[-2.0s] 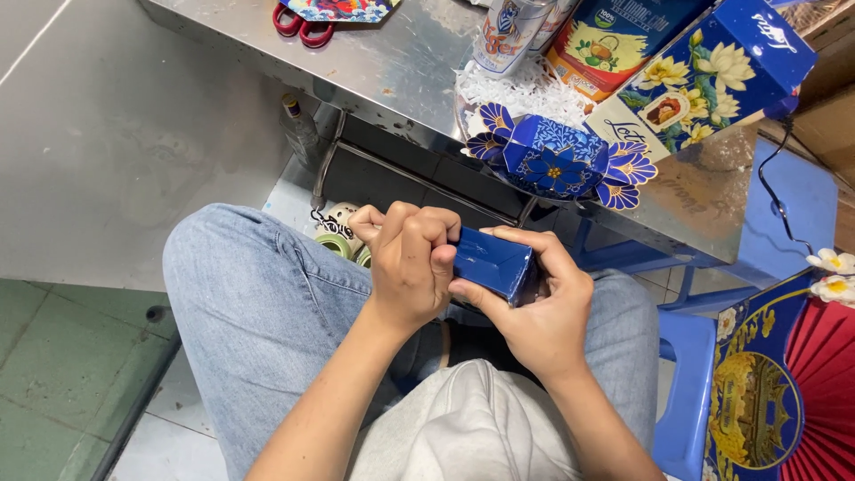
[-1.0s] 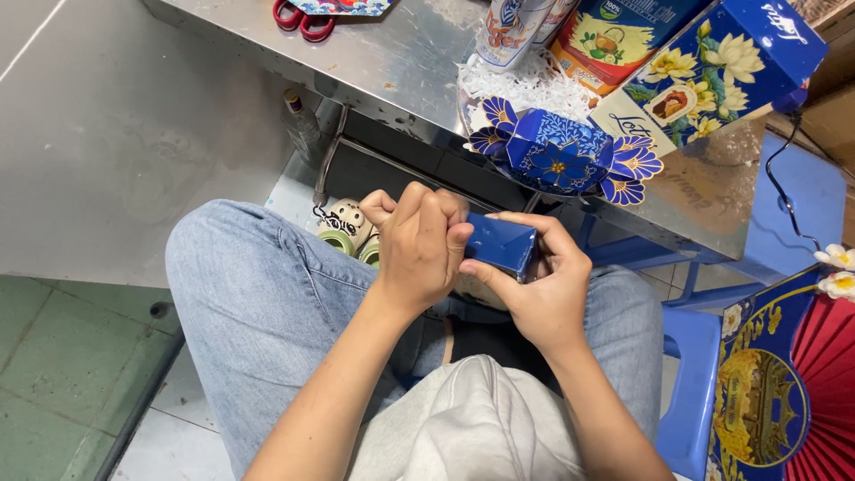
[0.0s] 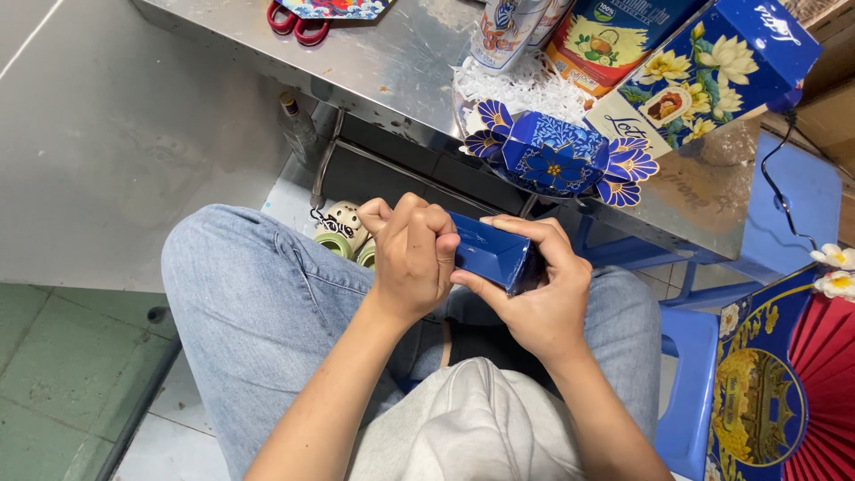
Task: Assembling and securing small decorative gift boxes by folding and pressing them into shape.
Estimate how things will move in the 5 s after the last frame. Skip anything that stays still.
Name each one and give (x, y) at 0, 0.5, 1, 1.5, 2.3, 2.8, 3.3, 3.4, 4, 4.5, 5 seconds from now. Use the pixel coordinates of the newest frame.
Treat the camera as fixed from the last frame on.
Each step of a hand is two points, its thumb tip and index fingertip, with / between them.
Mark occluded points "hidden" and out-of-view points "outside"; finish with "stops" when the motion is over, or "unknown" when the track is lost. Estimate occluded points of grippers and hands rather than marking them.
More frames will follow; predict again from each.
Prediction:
blue peacock gift box: (481, 251) (485, 254) (485, 254) (486, 254) (483, 257) (485, 259) (503, 251) (506, 251) (530, 267) (534, 269) (526, 261)
left hand: (461, 241)/(449, 239) (461, 238)/(449, 235) (458, 252)/(445, 246) (461, 249)/(450, 242) (457, 246)/(447, 240) (458, 259)/(442, 243) (470, 222)/(438, 211) (470, 222)/(439, 214) (495, 245)/(475, 263) (491, 237)/(462, 248) (482, 246)/(480, 253)
right hand: (457, 273)/(496, 224) (455, 275)/(493, 226) (454, 275)/(494, 228) (458, 277)/(497, 227) (453, 275)/(493, 229) (458, 277)/(497, 231) (480, 269)/(518, 230) (483, 272)/(516, 235) (502, 301)/(542, 239) (503, 311)/(543, 242) (501, 294)/(531, 242)

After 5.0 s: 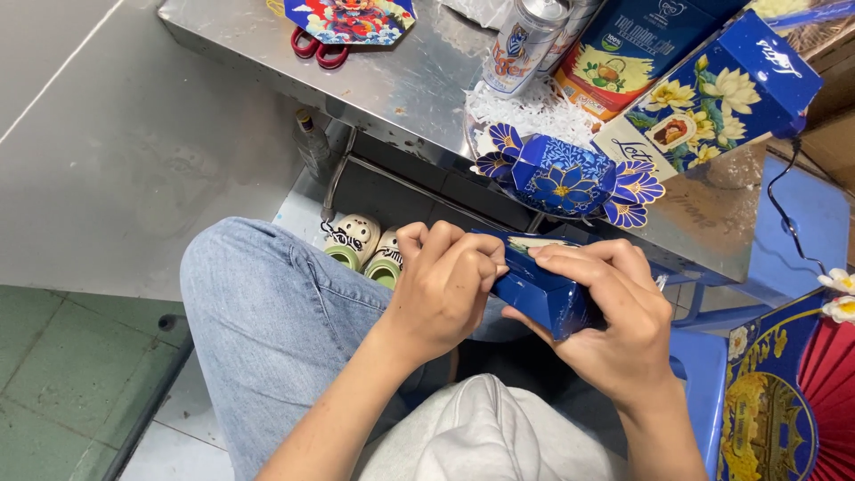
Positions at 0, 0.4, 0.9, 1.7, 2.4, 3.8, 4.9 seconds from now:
blue peacock gift box: (536, 279) (532, 276) (528, 279) (523, 284) (541, 256) (528, 269) (499, 277)
left hand: (492, 263)/(491, 271) (502, 259)/(462, 264) (493, 263)/(470, 266) (494, 248)/(479, 266) (467, 242)/(462, 252) (522, 313)/(504, 223) (492, 294)/(505, 245)
right hand: (510, 311)/(541, 261) (508, 306)/(550, 257) (502, 309)/(532, 263) (496, 304)/(529, 256) (523, 267)/(562, 238) (518, 294)/(552, 253) (519, 262)/(518, 266)

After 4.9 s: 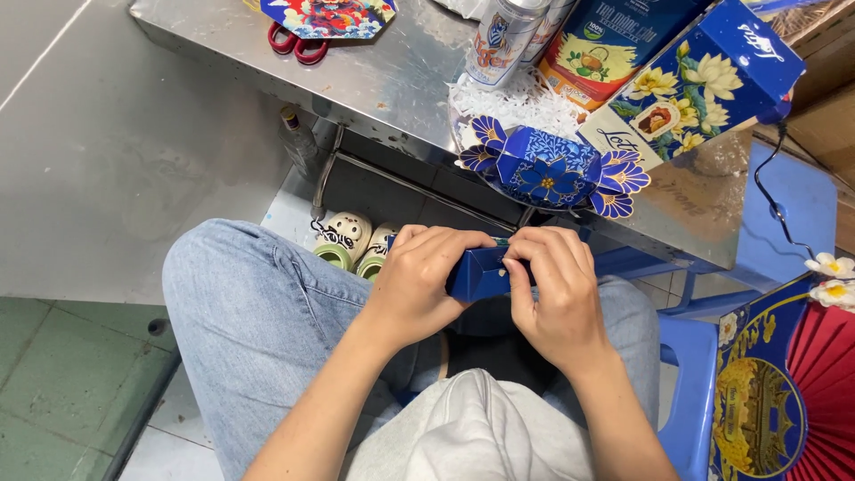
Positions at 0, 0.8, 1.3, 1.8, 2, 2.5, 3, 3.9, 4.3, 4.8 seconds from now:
blue peacock gift box: (486, 270) (485, 258) (473, 249) (473, 247) (472, 245) (474, 246) (477, 250) (469, 276) stops
left hand: (480, 287)/(491, 237) (474, 285)/(468, 229) (465, 275)/(452, 220) (465, 275)/(452, 218) (465, 275)/(450, 217) (466, 278)/(453, 216) (462, 274)/(458, 223) (463, 311)/(473, 250) stops
right hand: (505, 254)/(504, 258) (581, 240)/(600, 259) (571, 243)/(583, 248) (591, 235)/(580, 227) (590, 239)/(582, 237) (614, 235)/(599, 248) (541, 250)/(555, 252) (495, 284)/(490, 263) (517, 272)/(503, 264) (493, 288)/(500, 282)

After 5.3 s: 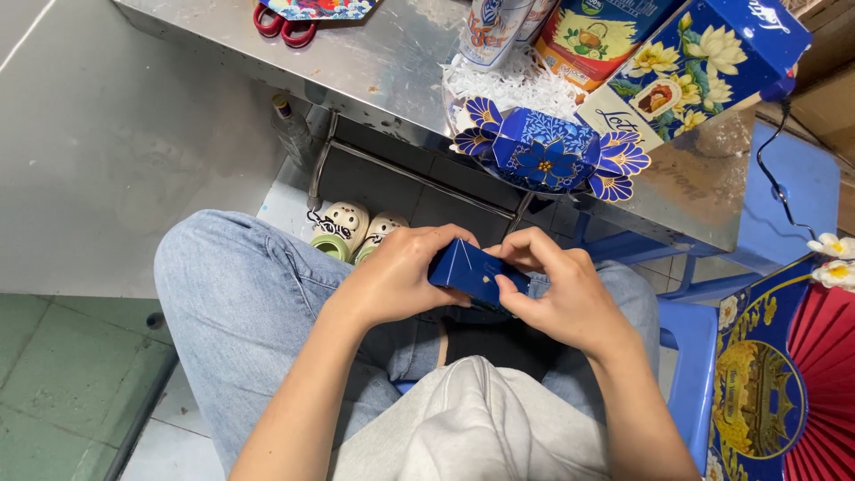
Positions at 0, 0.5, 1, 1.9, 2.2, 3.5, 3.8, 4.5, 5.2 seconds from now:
blue peacock gift box: (476, 274) (477, 280) (470, 269) (466, 264) (474, 261) (478, 235) (476, 236) (479, 229) (465, 210)
left hand: (466, 310)/(474, 243) (468, 314)/(476, 247) (463, 306)/(469, 240) (461, 305)/(470, 242) (466, 293)/(468, 227) (466, 253)/(474, 207) (467, 255)/(473, 208) (471, 245)/(473, 208) (467, 233)/(465, 214)
right hand: (502, 279)/(504, 256) (514, 266)/(514, 269) (494, 275)/(504, 272) (494, 269)/(503, 274) (521, 255)/(531, 247) (502, 251)/(529, 253) (499, 254)/(521, 259) (503, 248)/(535, 248) (451, 269)/(528, 249)

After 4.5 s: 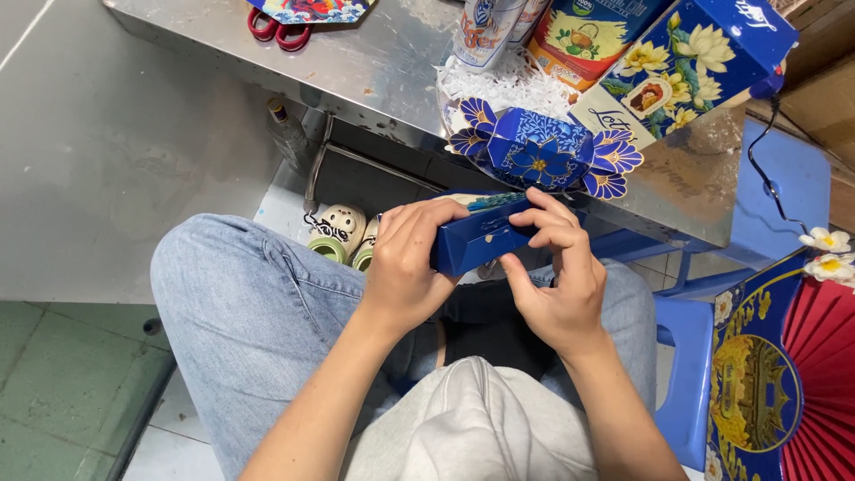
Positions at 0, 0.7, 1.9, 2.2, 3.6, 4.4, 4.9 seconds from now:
blue peacock gift box: (476, 230) (461, 211) (468, 222) stops
right hand: (500, 248)/(531, 248) (448, 269)/(525, 249) (445, 259)/(507, 254) (448, 260)/(514, 249) stops

